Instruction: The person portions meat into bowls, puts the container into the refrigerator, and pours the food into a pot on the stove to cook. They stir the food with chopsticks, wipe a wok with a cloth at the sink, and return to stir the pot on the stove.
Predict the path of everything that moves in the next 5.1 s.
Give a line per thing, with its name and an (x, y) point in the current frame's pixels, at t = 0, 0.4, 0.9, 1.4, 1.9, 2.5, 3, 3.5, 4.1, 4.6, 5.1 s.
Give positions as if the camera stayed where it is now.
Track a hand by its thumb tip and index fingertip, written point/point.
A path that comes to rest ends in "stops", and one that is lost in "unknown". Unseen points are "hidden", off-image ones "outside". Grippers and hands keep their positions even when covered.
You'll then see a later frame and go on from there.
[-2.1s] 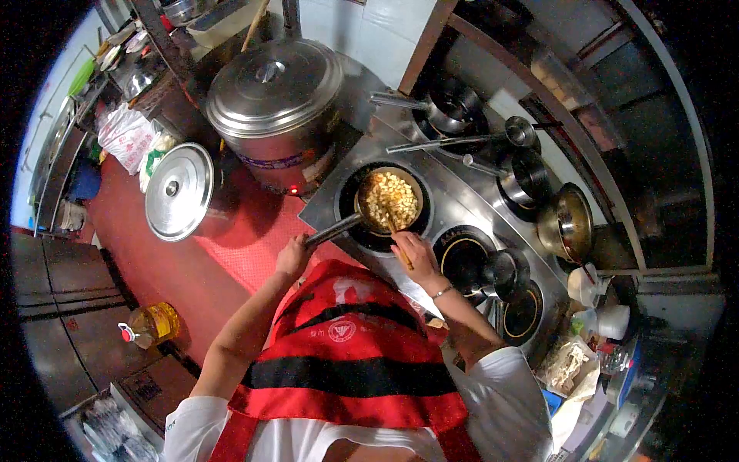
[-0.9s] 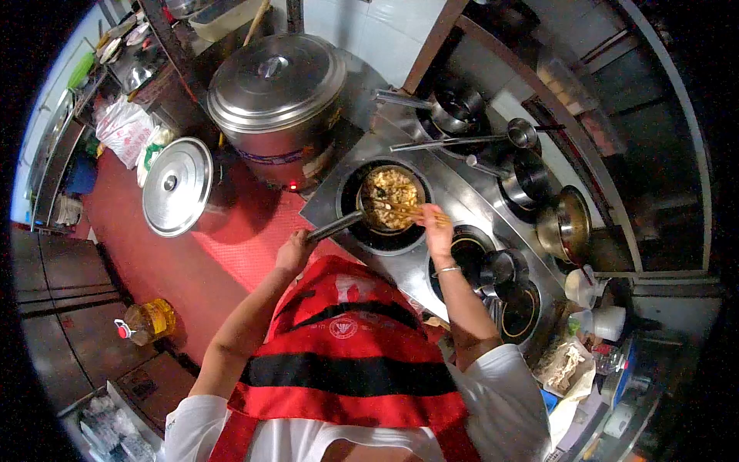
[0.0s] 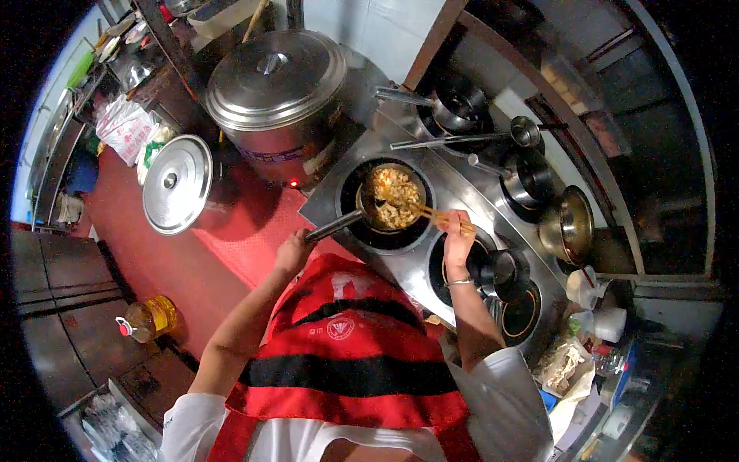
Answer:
wooden chopsticks: (436, 216) (433, 205) (421, 191) (427, 207) (436, 210) (440, 189) (444, 188) (442, 182) (449, 189) (439, 214) (437, 204)
left hand: (315, 244)/(308, 236) (317, 246)/(310, 239) (316, 246)/(308, 237) (316, 245)/(309, 237) (311, 242)/(307, 231) (268, 272)/(267, 270) (256, 302)/(258, 306) (260, 296)/(263, 297) (261, 298)/(261, 300) stops
right hand: (452, 210)/(446, 214) (442, 200)/(437, 202) (427, 186)/(427, 189) (428, 202)/(428, 202) (443, 209)/(443, 211) (451, 181)/(448, 185) (453, 180)/(451, 183) (452, 172)/(450, 180) (459, 181)/(459, 188) (437, 220)/(439, 216) (444, 201)/(447, 202)

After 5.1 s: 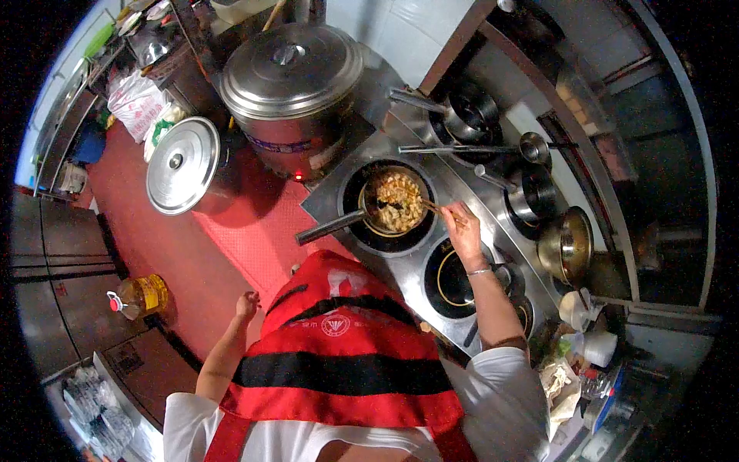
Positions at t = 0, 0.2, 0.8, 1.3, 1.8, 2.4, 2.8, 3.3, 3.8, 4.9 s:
wooden chopsticks: (440, 210) (446, 208) (446, 206) (450, 202) (453, 205) (442, 192) (438, 189) (432, 184) (430, 180) (447, 190)
left hand: (257, 291)/(255, 293) (256, 292)/(254, 294) (259, 295)/(258, 297) (258, 295)/(258, 299) (259, 296)/(258, 299) (258, 300)/(258, 303) stops
right hand: (447, 209)/(450, 210) (453, 205)/(456, 210) (449, 201)/(451, 203) (458, 192)/(458, 198) (459, 198)/(458, 202) (446, 189)/(446, 190) (445, 181)/(445, 185) (436, 176)/(437, 179) (433, 173)/(436, 174) (460, 179)/(458, 187)

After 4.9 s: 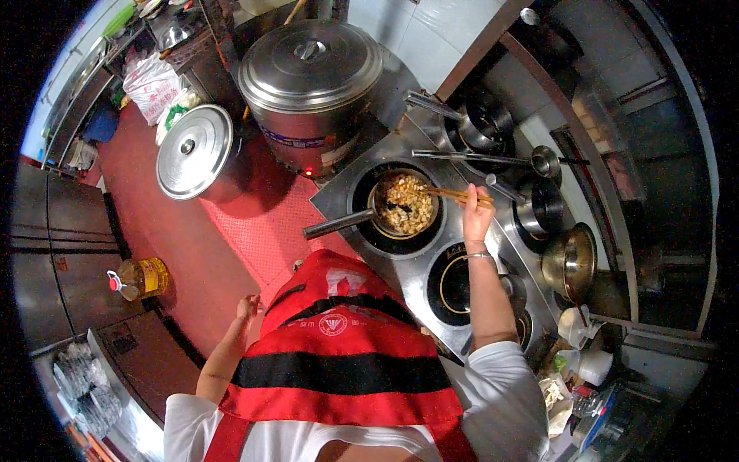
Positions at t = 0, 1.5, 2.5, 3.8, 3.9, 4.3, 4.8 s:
wooden chopsticks: (457, 196) (438, 196) (443, 228) (448, 217) (436, 234) (440, 236) (449, 230)
right hand: (472, 186)/(468, 194) (449, 192)/(447, 194) (469, 217)/(463, 222) (450, 222)/(453, 224) (435, 231)/(440, 232) (448, 227)/(448, 233) (456, 223)/(454, 229)

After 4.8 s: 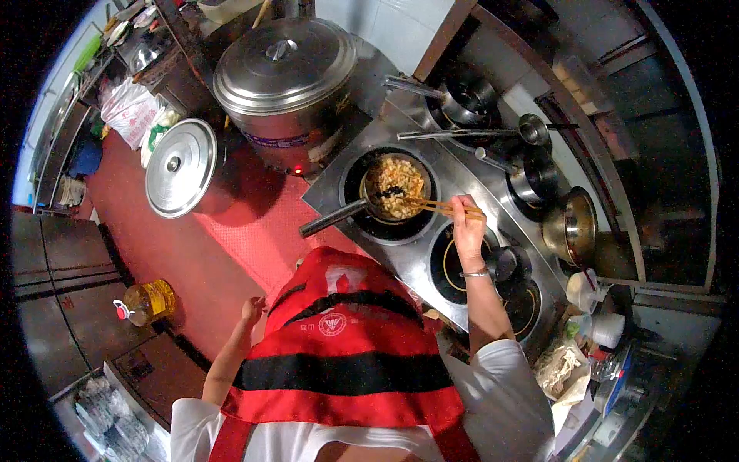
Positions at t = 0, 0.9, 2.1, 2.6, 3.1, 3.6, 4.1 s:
left hand: (262, 296)/(265, 299) (261, 296)/(265, 299) (278, 292)/(274, 299) (266, 338)/(263, 339) (203, 323)/(211, 326) (191, 345)/(195, 347) (133, 313)/(135, 314)
right hand: (450, 199)/(449, 206) (472, 197)/(466, 202) (544, 192)/(548, 190) (379, 163)/(382, 150) (169, 198)/(170, 188) (109, 220)/(100, 215) (81, 218)/(79, 214)

